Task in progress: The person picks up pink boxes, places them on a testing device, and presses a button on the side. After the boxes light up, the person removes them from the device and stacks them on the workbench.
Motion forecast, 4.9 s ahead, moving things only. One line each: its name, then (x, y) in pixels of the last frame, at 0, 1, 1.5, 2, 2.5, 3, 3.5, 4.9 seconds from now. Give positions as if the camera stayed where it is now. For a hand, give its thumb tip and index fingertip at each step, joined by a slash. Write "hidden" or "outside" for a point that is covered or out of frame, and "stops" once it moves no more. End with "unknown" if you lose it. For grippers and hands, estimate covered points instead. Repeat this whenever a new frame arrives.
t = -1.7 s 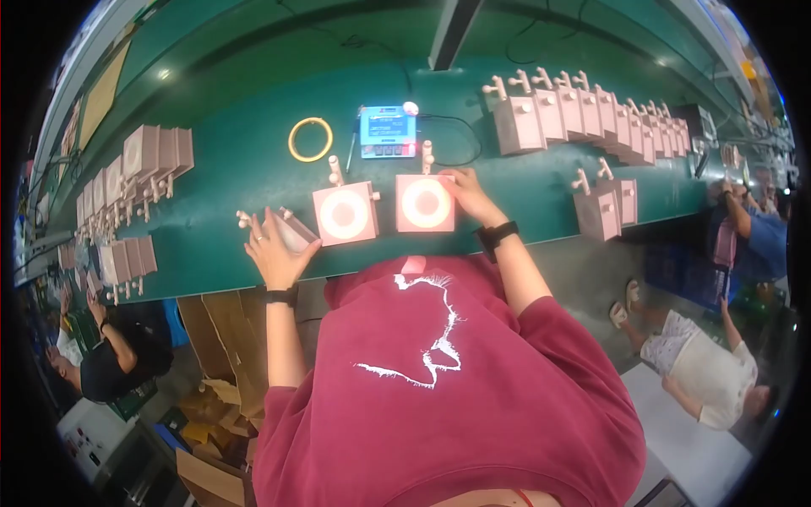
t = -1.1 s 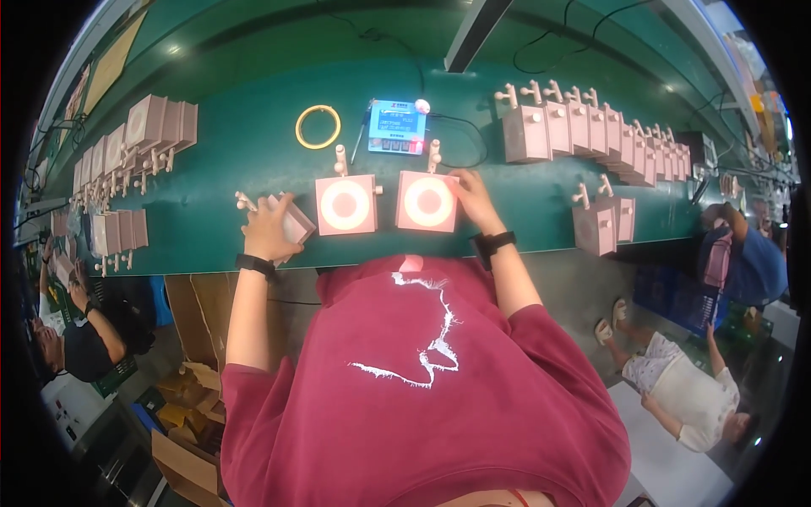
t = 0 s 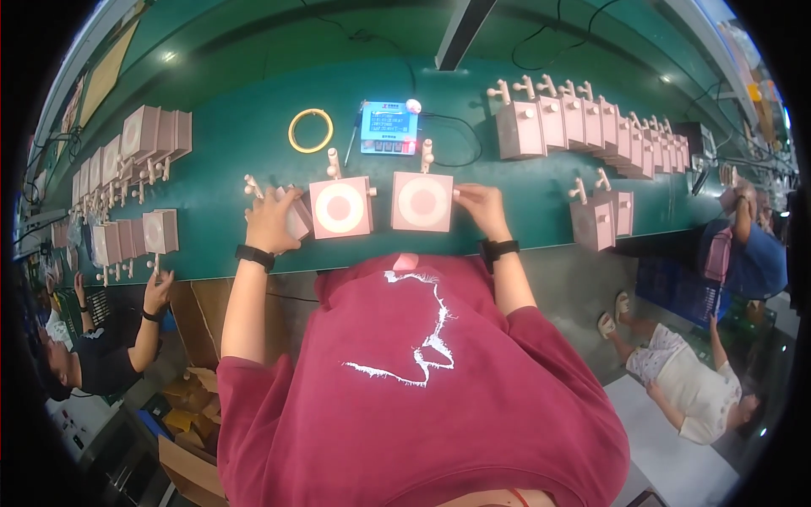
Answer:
pink box with ring light: (422, 202) (433, 202) (508, 201) (502, 200) (561, 214) (576, 217) (601, 208) (601, 210)
pink box with ring light: (291, 215) (294, 216) (292, 217) (344, 217) stops
pink box with ring light: (160, 232) (160, 232) (160, 232) (160, 232) (160, 232) (179, 234) (268, 234) (291, 228)
left hand: (288, 243)/(296, 195) (290, 242)/(299, 187) (297, 240)/(298, 177) (357, 228)/(352, 173) (152, 206)/(150, 216) (175, 236)/(157, 228) (269, 259)/(273, 213) (288, 258)/(303, 205)
right hand: (457, 196)/(456, 192) (470, 183)/(465, 201) (507, 189)/(524, 178) (499, 180)/(531, 160) (557, 198)/(584, 187) (579, 203)/(600, 191) (607, 187)/(627, 175) (560, 179)/(580, 168)

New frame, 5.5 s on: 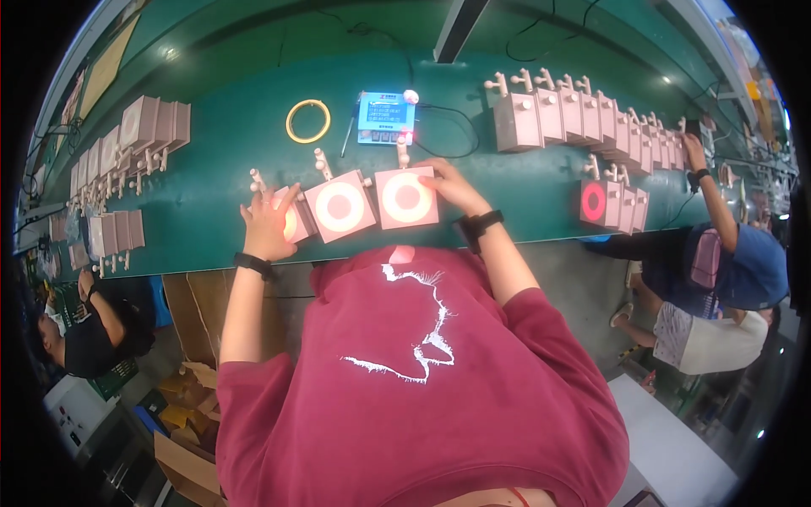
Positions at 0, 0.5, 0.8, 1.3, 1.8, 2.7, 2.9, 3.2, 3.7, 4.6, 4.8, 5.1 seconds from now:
pink box with ring light: (407, 198) (407, 196) (408, 198) (412, 199) (462, 191) (463, 192) (464, 192) (464, 191) (480, 191) (489, 192) (485, 186) (488, 185)
pink box with ring light: (290, 215) (289, 217) (290, 218) (291, 220) (327, 206) (328, 205) (329, 205) (329, 205) (331, 206) (326, 211) stops
right hand: (419, 175)/(415, 167) (420, 167)/(415, 167) (423, 168)/(422, 169) (435, 175)/(434, 170) (492, 169)/(489, 163) (496, 183)/(493, 180) (496, 187)/(494, 180) (497, 182)/(491, 187) (527, 172)/(537, 172) (480, 189)/(513, 168) (474, 186)/(507, 162) (478, 186)/(507, 162)

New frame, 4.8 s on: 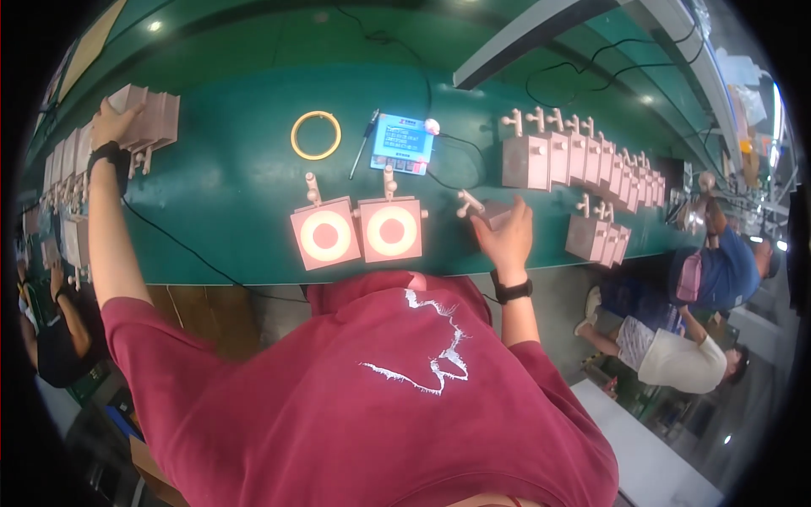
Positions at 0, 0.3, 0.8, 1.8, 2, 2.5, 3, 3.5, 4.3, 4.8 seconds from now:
pink box with ring light: (493, 224) (494, 224) (494, 223) (551, 245) (559, 244) (564, 243) (564, 244) (571, 249) stops
pink box with ring light: (392, 231) (392, 231) (392, 231) (392, 231) (392, 231) (392, 231) (392, 231) (392, 231) (412, 229) (410, 230)
pink box with ring light: (125, 109) (123, 117) (195, 179) (264, 232) (278, 236) (283, 232) (294, 229) (287, 229) (286, 235) (284, 236)
left hand: (135, 102)/(107, 91) (132, 102)/(106, 94) (197, 197)/(214, 164) (263, 244)/(270, 212) (279, 249)/(283, 214) (286, 252)/(295, 215) (296, 251)/(306, 212) (291, 247)/(307, 216) (297, 251)/(309, 205) (297, 256)/(308, 205)
right hand: (478, 219)/(513, 199) (480, 218)/(512, 199) (478, 214)/(505, 196) (552, 225)/(573, 224) (559, 223)/(579, 221) (564, 219)/(584, 220) (567, 223)/(587, 221) (451, 222)/(461, 202) (425, 205)/(427, 201) (426, 207)/(432, 195)

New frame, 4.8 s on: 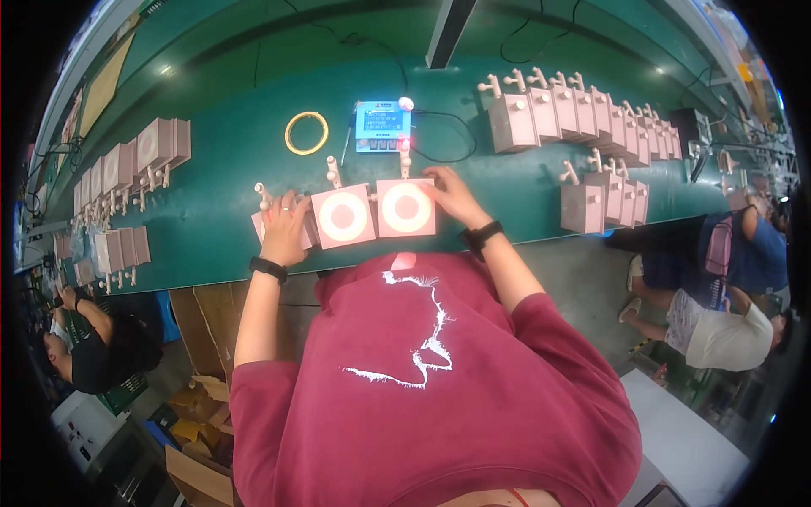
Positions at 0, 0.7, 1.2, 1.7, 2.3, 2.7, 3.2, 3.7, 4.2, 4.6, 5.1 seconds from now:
pink box with ring light: (405, 208) (433, 201) (440, 199) (440, 201) (443, 203) (445, 202) (475, 203) (477, 203) (476, 202) (473, 200) (521, 211)
pink box with ring light: (343, 217) (359, 209) stops
pink box with ring light: (285, 227) (280, 229) (286, 225) (303, 217) stops
pink box with ring light: hidden hidden hidden hidden hidden hidden hidden (155, 237) (165, 240) (191, 237) (248, 239)
left hand: (304, 248)/(307, 197) (356, 228)/(352, 183) (292, 222)/(247, 214) (315, 215)/(278, 204) (314, 215)/(275, 206) (316, 215)/(277, 205) (319, 216)/(280, 208) (189, 212)/(173, 231) (155, 224)/(151, 246) (195, 234)/(173, 216) (249, 269)/(256, 224)
right hand: (421, 185)/(428, 175) (447, 197)/(457, 189) (458, 196)/(465, 188) (473, 189)/(474, 192) (472, 192)/(470, 201) (479, 189)/(472, 197) (481, 174)/(493, 189) (470, 183)/(502, 154) (471, 187)/(510, 165) (472, 183)/(500, 161) (527, 191)/(549, 179)

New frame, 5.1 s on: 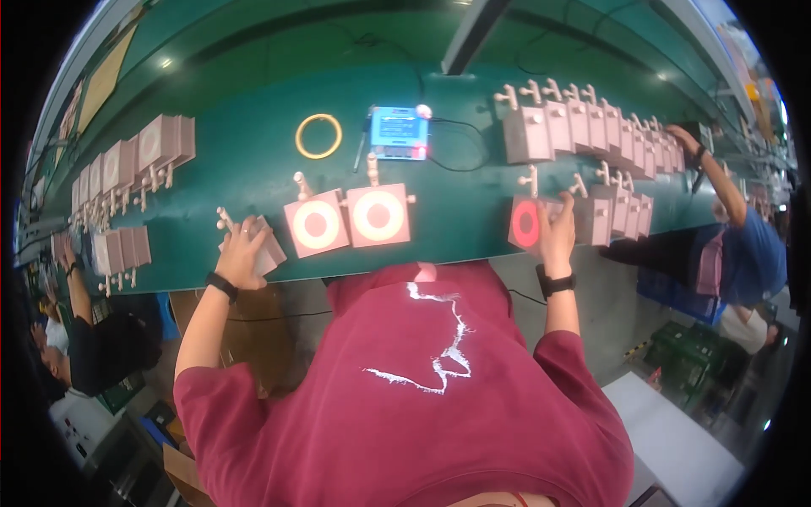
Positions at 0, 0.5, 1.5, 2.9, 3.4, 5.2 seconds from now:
pink box with ring light: (533, 223) (570, 226) stops
pink box with ring light: (379, 215) (379, 215) (379, 215) (432, 220) (463, 219) (462, 216)
pink box with ring light: (257, 247) (281, 247) (303, 235) stops
pink box with ring light: (156, 142) (156, 142) (156, 142) (248, 251) (254, 244) (252, 242)
left hand: (258, 276)/(266, 231) (285, 275)/(304, 224) (298, 235)/(304, 191) (228, 249)/(252, 235) (257, 271)/(266, 227) (258, 269)/(268, 226)
right hand: (539, 204)/(561, 192) (571, 204)/(593, 193) (573, 201)/(592, 193) (440, 218)/(443, 195) (477, 206)/(474, 191) (493, 200)/(486, 204)

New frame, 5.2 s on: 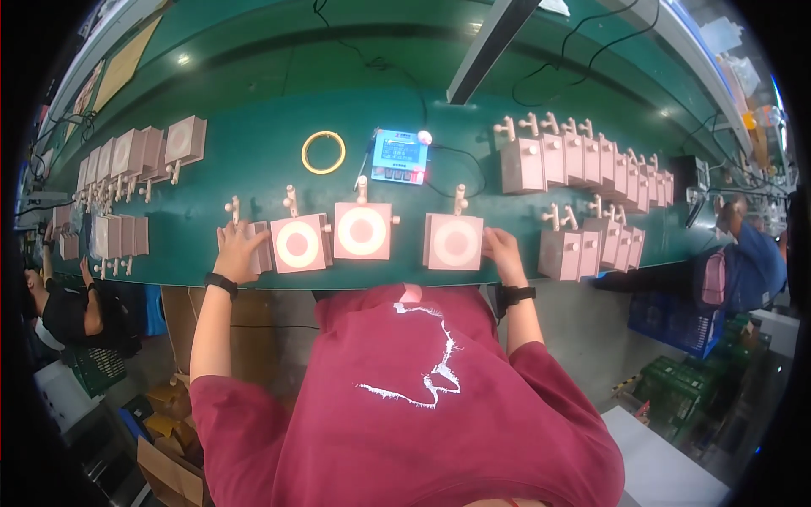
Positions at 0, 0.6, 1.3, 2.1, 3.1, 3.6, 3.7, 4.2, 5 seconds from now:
left hand: (254, 276)/(268, 235) (263, 275)/(276, 232) (266, 271)/(280, 230) (267, 271)/(280, 229) (259, 276)/(270, 241) (256, 277)/(269, 242) (256, 278)/(269, 242) (257, 275)/(268, 238) (371, 274)/(364, 218)
right hand: (486, 229)/(479, 233) (474, 218)/(487, 222) (477, 213)/(484, 213) (480, 216)/(478, 211) (469, 223)/(473, 218) (461, 221)/(479, 210) (455, 214)/(478, 196) (447, 211)/(474, 184) (458, 202)/(481, 186)

